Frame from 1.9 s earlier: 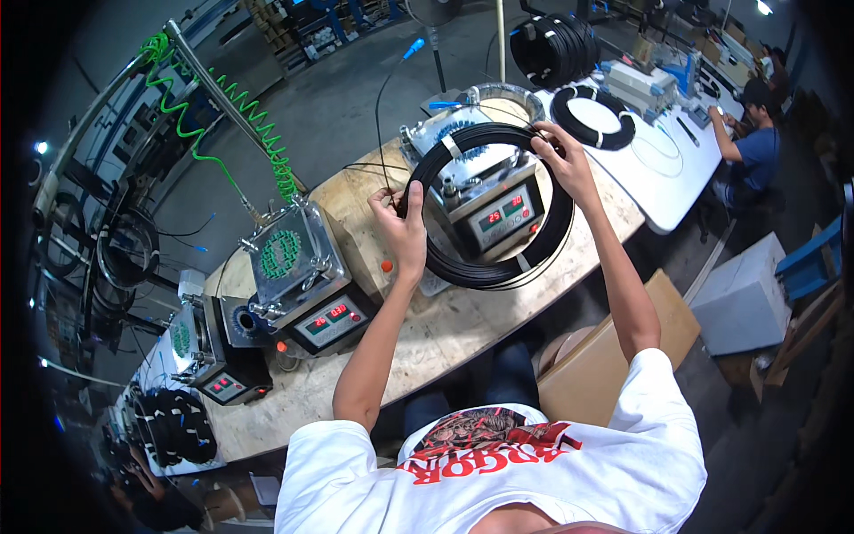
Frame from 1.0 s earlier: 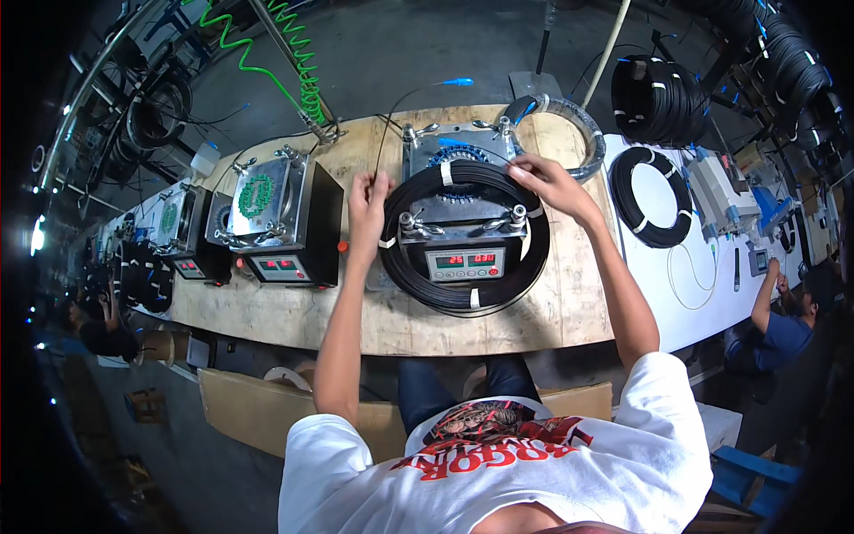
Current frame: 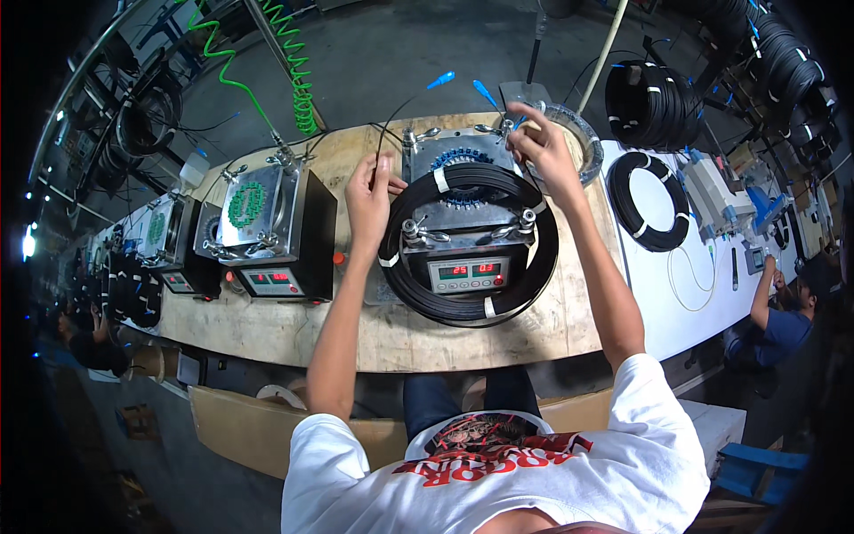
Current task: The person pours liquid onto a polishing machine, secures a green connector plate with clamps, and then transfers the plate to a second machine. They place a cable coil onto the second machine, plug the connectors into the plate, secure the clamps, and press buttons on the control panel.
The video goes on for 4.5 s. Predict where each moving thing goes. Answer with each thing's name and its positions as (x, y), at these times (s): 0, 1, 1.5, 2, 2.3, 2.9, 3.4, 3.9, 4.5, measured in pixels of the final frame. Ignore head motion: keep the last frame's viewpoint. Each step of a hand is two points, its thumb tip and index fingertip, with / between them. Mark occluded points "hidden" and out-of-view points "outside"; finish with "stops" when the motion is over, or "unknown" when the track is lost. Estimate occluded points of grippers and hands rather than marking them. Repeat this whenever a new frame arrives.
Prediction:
metal spring clamp: (411, 140) (411, 140) (411, 140) (411, 140) (411, 140) (411, 140) (411, 140) (411, 140) (427, 134)
left hand: (383, 157)/(392, 156) (424, 137)/(421, 127) (440, 139)/(436, 130) (442, 143)/(440, 135) (442, 143)/(441, 135) (443, 143)/(449, 140) (456, 134)/(450, 133) (426, 87)/(444, 120) (425, 127)/(440, 124)
right hand: (513, 129)/(507, 117) (496, 151)/(485, 149) (478, 143)/(472, 139) (480, 148)/(476, 145) (481, 146)/(484, 136) (479, 150)/(483, 140) (473, 130)/(485, 134) (486, 110)/(507, 124) (506, 109)/(503, 97)

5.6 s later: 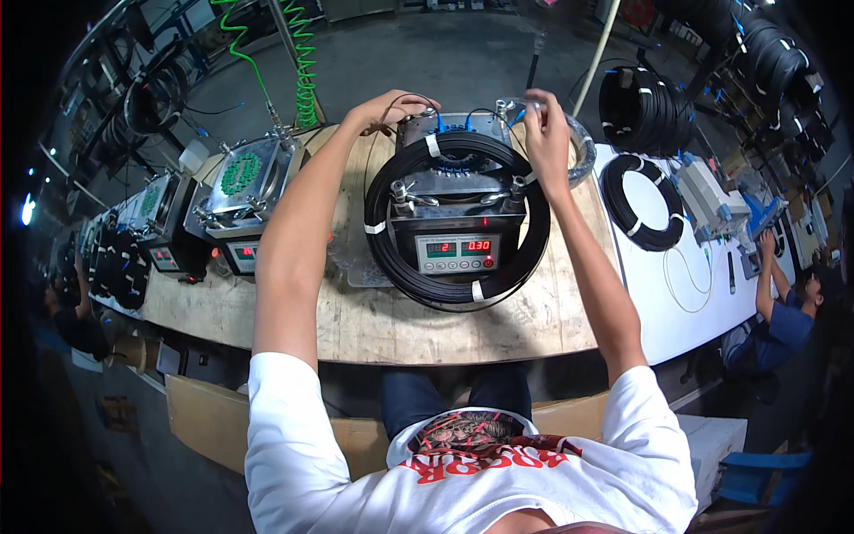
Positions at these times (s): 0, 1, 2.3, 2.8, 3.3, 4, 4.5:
metal spring clamp: (424, 111) (401, 113) stops
left hand: (428, 107)/(438, 104) (391, 93)/(393, 101) (391, 147)/(386, 131) (403, 210)/(381, 209) (387, 214)/(371, 206) (381, 207)/(365, 193) (381, 202)/(372, 175)
right hand: (526, 109)/(527, 97) (524, 145)/(521, 129) (525, 156)/(527, 130) (532, 197)/(534, 162) (533, 197)/(535, 168) (502, 211)/(511, 205) (536, 207)/(547, 195)

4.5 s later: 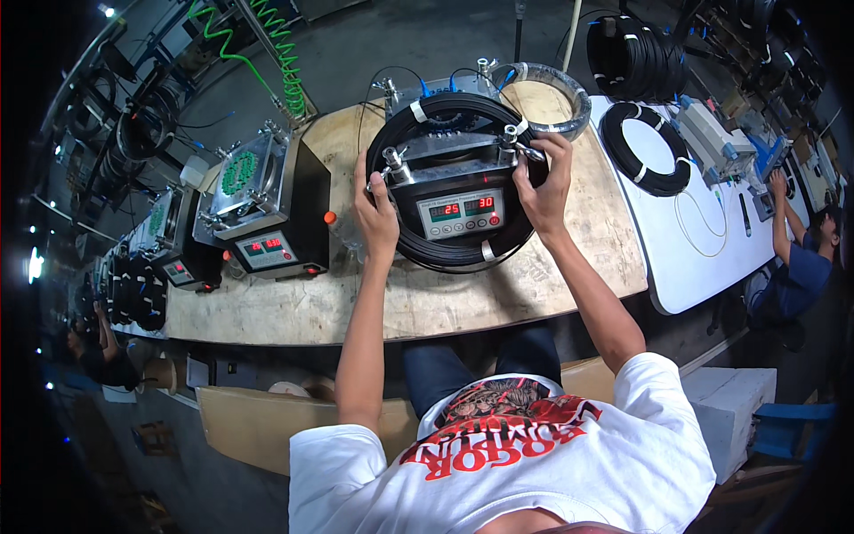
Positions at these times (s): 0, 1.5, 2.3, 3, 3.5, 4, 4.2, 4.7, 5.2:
left hand: (376, 173)/(365, 150) (378, 173)/(363, 146) (378, 177)/(367, 151) (382, 182)/(376, 171) (356, 180)/(381, 187) (360, 196)/(380, 200) (352, 196)/(355, 190) (354, 179)/(380, 183) (355, 177)/(363, 180)
right hand: (530, 158)/(538, 144) (493, 218)/(481, 175) (494, 214)/(498, 166) (532, 149)/(533, 149) (547, 139)/(536, 153) (548, 135)/(536, 154) (550, 138)/(536, 146) (551, 143)/(542, 167) (551, 145)/(542, 151)

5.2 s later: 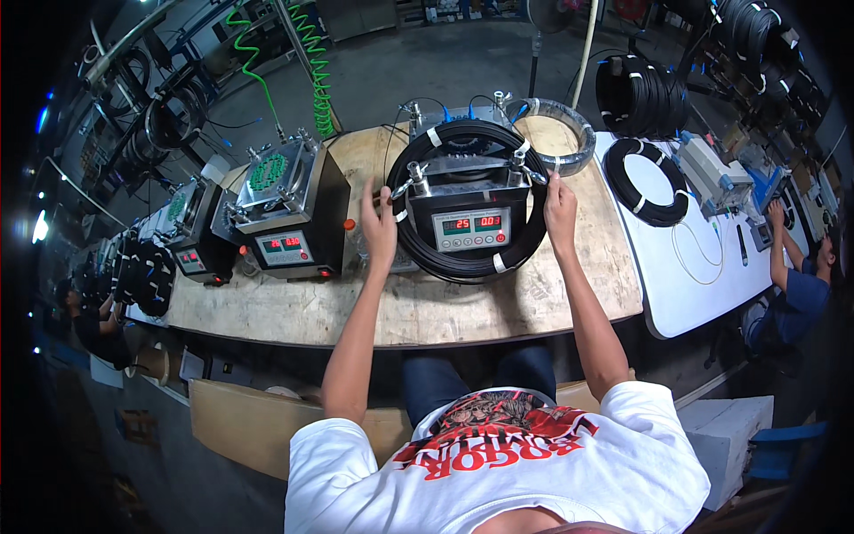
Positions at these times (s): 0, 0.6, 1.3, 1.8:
left hand: (381, 188)/(387, 193) (405, 191)/(396, 192) (387, 109)/(401, 118) (400, 104)/(411, 116)
right hand: (558, 173)/(550, 179) (535, 175)/(542, 176) (525, 100)/(521, 103) (512, 89)/(504, 105)

